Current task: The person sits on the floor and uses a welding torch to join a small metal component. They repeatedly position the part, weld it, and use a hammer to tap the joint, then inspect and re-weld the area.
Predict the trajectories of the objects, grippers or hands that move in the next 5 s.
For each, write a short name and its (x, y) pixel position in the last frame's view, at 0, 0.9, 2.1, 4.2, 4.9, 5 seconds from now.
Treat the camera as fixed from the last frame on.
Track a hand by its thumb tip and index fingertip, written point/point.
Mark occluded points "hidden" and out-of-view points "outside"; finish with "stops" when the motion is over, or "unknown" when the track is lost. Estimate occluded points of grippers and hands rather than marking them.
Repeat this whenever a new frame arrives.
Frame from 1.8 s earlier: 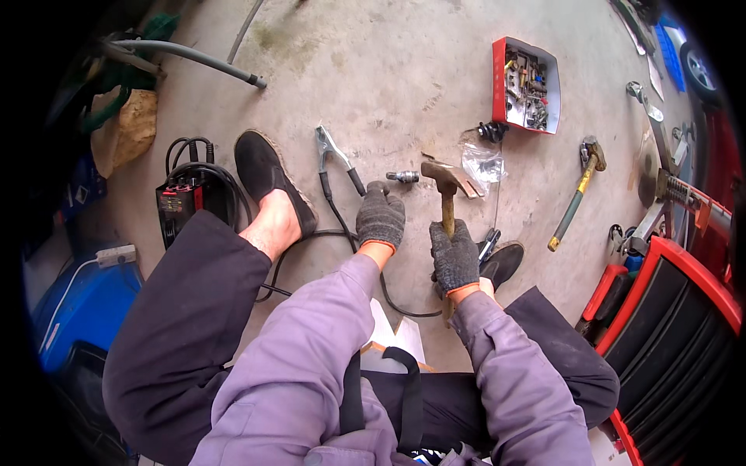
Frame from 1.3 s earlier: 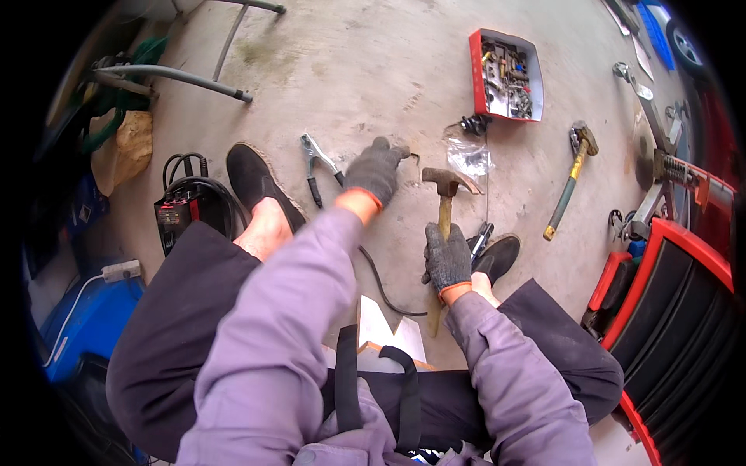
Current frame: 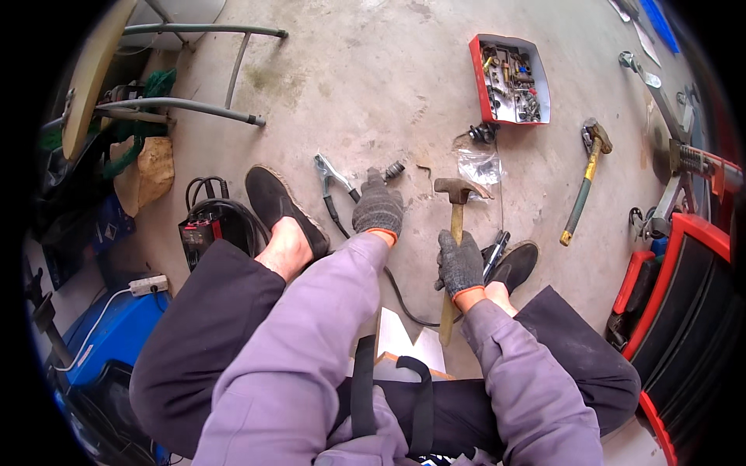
claw hammer with wooden handle: (457, 217) (455, 206) (434, 198) (452, 298) stops
small cylindrical metal socket part: (393, 170) (410, 168) (413, 162) (462, 444) (459, 438) (459, 437)
left hand: (390, 186)/(377, 181) (407, 185)/(397, 179) (403, 175)/(397, 173) outside/(423, 450) outside outside
right hand: (441, 231)/(445, 243) (441, 224)/(449, 231) (426, 217)/(440, 219) outside/(468, 410) (459, 446)/(446, 386) (457, 446)/(445, 384)

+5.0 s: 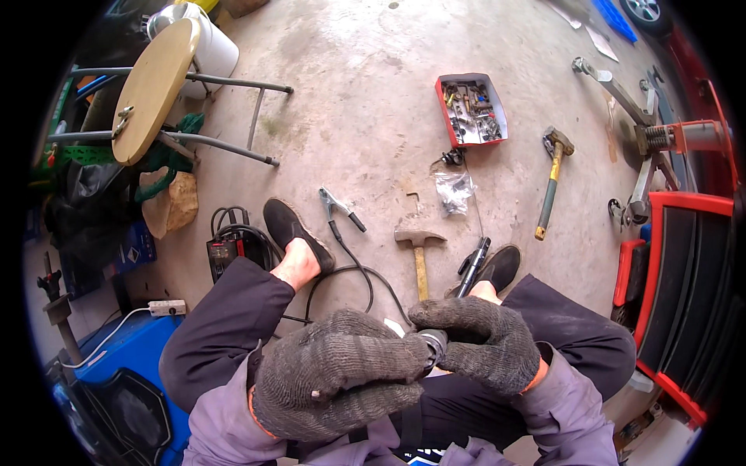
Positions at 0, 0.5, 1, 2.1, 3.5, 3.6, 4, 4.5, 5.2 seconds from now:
small cylindrical metal socket part: (431, 347) (430, 345) (437, 347) (435, 335) (439, 331) (438, 329) (442, 345) (433, 340) (437, 338)
left hand: (402, 394)/(421, 352) (389, 365)/(388, 314) (391, 366)/(392, 319) (393, 372)/(396, 332) (398, 371)/(406, 333) (397, 367)/(403, 328) (403, 336)/(399, 312) (398, 330)/(397, 328) (406, 336)/(408, 319)
right hand: (434, 362)/(417, 310) (442, 385)/(431, 317) (449, 391)/(443, 321) (449, 360)/(449, 305) (455, 358)/(457, 297) (456, 360)/(459, 298) (458, 318)/(437, 302) (436, 344)/(431, 315) (440, 346)/(432, 311)

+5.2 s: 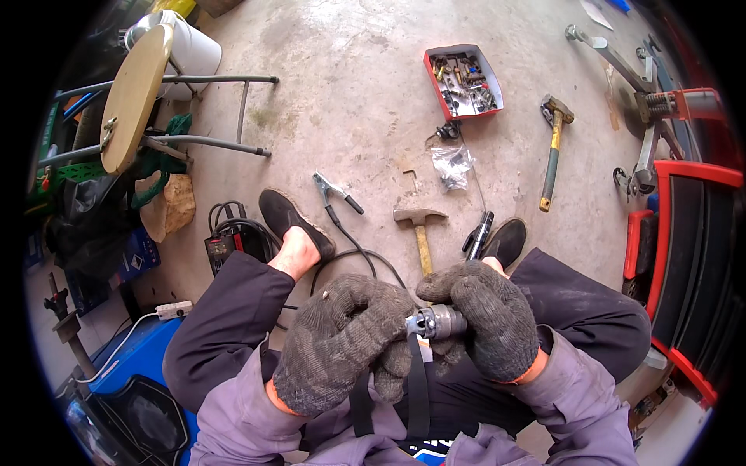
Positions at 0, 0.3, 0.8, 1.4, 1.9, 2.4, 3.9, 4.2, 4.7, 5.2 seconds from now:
claw hammer with wooden handle: (422, 239) (422, 239) (422, 239) (428, 227) (397, 168) (405, 161) (425, 232) stops
small cylindrical metal socket part: (435, 322) (435, 325) (418, 268) (390, 180) (396, 161) (401, 158) (396, 204) (398, 201) (423, 144) (528, 161)
silver welding ground clamp: (331, 191) (331, 191) (331, 191) (331, 191) (331, 191) (331, 191) (331, 191) (334, 195) (393, 158) (460, 216)
left hand: (399, 321)/(402, 302) (398, 328)/(401, 312) (388, 276)/(389, 263) (381, 182)/(385, 187) (386, 164)/(390, 168) (391, 163)/(397, 169) (392, 206)/(392, 204) (357, 210)/(324, 217) (408, 201)/(402, 181) (423, 264)/(413, 214)
right hand: (439, 329)/(429, 292) (465, 290)/(430, 293) (453, 236)/(442, 233) (422, 248)/(432, 248) (416, 201)/(422, 198) (424, 201)/(428, 191) (402, 195)/(400, 192) (405, 192)/(402, 186) (434, 143)/(423, 137) (566, 127)/(539, 140)

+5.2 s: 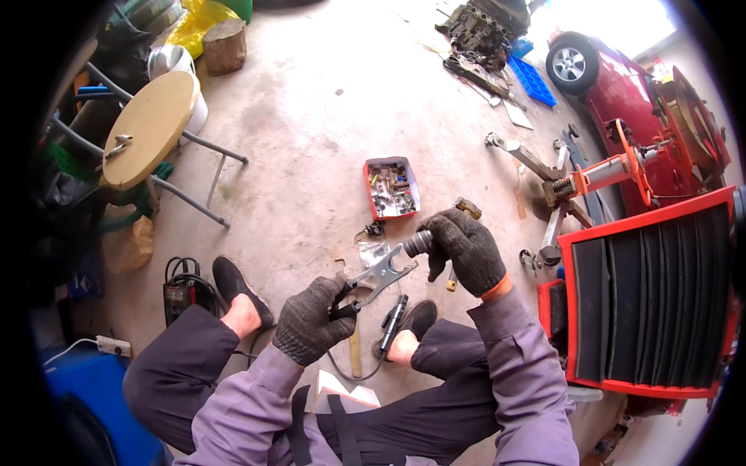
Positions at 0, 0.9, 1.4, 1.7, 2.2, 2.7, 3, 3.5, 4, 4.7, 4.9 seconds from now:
small cylindrical metal socket part: (417, 243) (415, 274) (419, 271) (394, 262) (404, 300) (403, 307) (407, 293) (403, 288) (410, 300) (332, 244) (309, 245)
silver welding ground clamp: (375, 280) (376, 308) (380, 305) (355, 291) (354, 308) (354, 310) (357, 300) (370, 313) (373, 324) (328, 275) (308, 274)
left hand: (349, 317)/(344, 281) (350, 346)/(360, 302) (353, 359)/(360, 297) (341, 321)/(331, 286) (313, 314)/(317, 298) (312, 314)/(318, 301) (329, 316)/(330, 292) (359, 365)/(361, 331) (357, 376)/(366, 338) (338, 313)/(328, 303) (322, 308)/(311, 304)
right hand: (441, 221)/(426, 231) (433, 260)/(410, 254) (440, 250)/(411, 247) (420, 251)/(396, 243) (427, 277)/(393, 271) (420, 284)/(393, 281) (409, 298)/(400, 279) (409, 301)/(402, 266) (417, 264)/(408, 267) (413, 291)/(419, 292) (386, 322)/(394, 324)

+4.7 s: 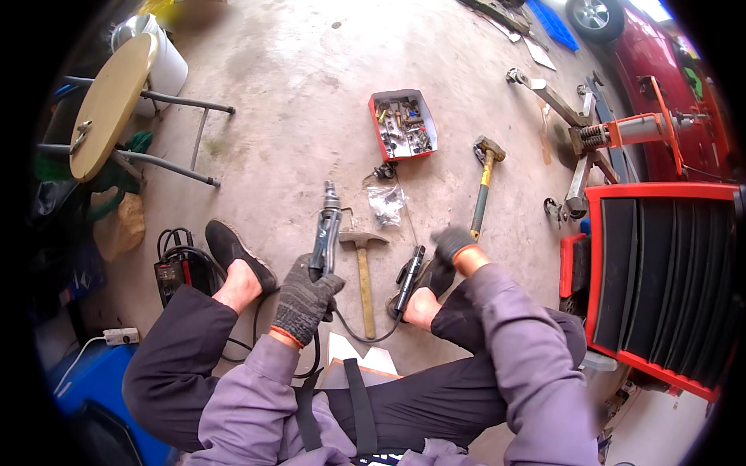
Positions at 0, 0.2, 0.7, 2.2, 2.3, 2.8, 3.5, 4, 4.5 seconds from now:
small cylindrical metal socket part: (331, 196) (303, 199) (317, 191) (291, 179) (292, 178) (288, 180) (286, 177) (253, 190) (266, 184)
silver welding ground clamp: (326, 236) (303, 236) (316, 229) (288, 218) (289, 217) (287, 217) (284, 215) (263, 225) (273, 221)
black electrode holder with welding rod: (409, 277) (404, 273) (406, 276) (416, 319) (416, 320) (413, 319) (411, 316) (415, 290) (403, 298)
left hand: (342, 280)/(330, 267) (323, 274)/(310, 269) (329, 270)/(317, 261) (305, 256)/(281, 234) (305, 255)/(282, 235) (305, 254)/(282, 235) (299, 251)/(276, 230) (290, 244)/(275, 241) (299, 241)/(280, 233)
right hand: (428, 242)/(435, 242) (399, 275)/(407, 276) (393, 276)/(395, 286) (404, 338)/(418, 324) (403, 338)/(417, 325) (402, 339)/(415, 326) (401, 338)/(413, 324) (409, 320)/(423, 307) (399, 322)/(425, 302)

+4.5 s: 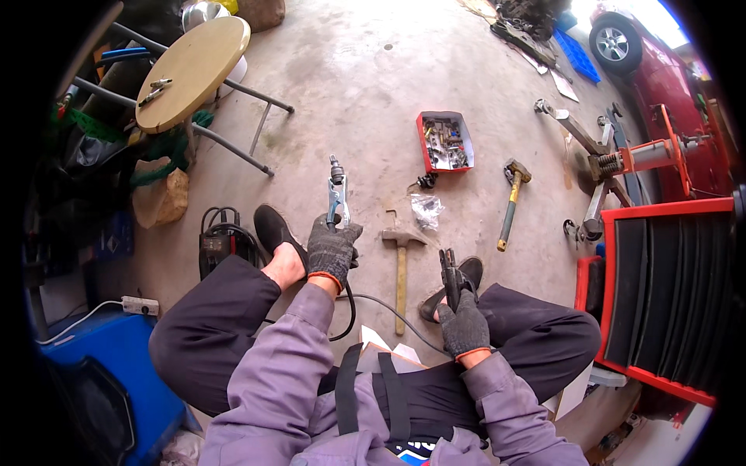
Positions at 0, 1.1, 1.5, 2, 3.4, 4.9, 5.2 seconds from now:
small cylindrical metal socket part: (336, 170) (344, 132) (338, 137) (350, 133) (318, 143) (322, 130) (324, 126)
silver welding ground clamp: (337, 204) (350, 178) (347, 182) (355, 181) (329, 186) (333, 177) (335, 175)
black electrode holder with welding rod: (450, 280) (427, 288) (416, 285) (416, 285) (410, 288) (400, 291) (398, 293)
left hand: (360, 224)/(340, 216) (384, 221)/(367, 200) (379, 219)/(364, 209) (383, 220)/(362, 198) (364, 213)/(353, 209) (368, 217)/(350, 194) (370, 218)/(350, 190)
right hand: (440, 306)/(463, 293) (427, 305)/(457, 291) (418, 312)/(444, 272) (415, 314)/(443, 276) (413, 312)/(441, 273) (408, 316)/(435, 278) (411, 318)/(437, 277)

